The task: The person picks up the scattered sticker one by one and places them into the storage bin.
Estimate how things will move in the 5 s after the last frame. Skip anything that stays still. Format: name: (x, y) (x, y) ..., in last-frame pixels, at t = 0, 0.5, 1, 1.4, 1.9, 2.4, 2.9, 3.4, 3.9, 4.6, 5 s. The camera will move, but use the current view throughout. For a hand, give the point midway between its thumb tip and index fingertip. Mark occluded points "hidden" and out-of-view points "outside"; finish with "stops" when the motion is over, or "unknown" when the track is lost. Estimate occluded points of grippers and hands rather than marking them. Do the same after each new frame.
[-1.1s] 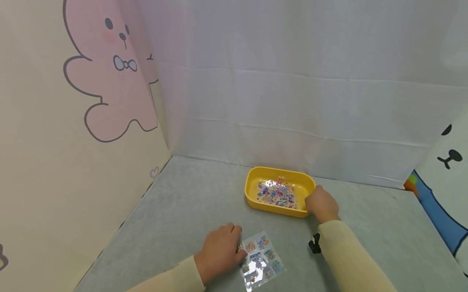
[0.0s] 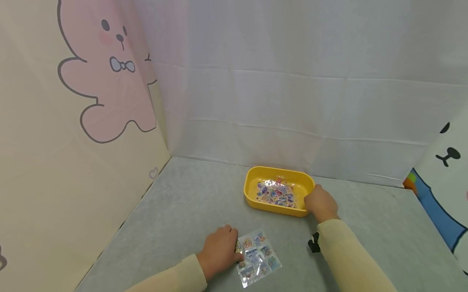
clear cartoon sticker sheet: (257, 259) (257, 257) (252, 252) (251, 254) (252, 244) (258, 240) (267, 231) (269, 225) (274, 219) (279, 193) (282, 187)
left hand: (239, 252) (237, 252) (232, 247) (232, 242) (237, 233) (243, 232) (248, 223) (250, 220) (256, 216) (266, 197) (270, 189)

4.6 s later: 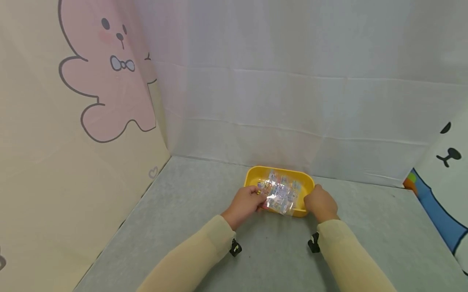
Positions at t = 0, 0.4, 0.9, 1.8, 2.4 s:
clear cartoon sticker sheet: (279, 193) (282, 187) (282, 178) (279, 186) (278, 189)
left hand: (266, 197) (270, 189) (271, 185) (267, 192) (263, 194)

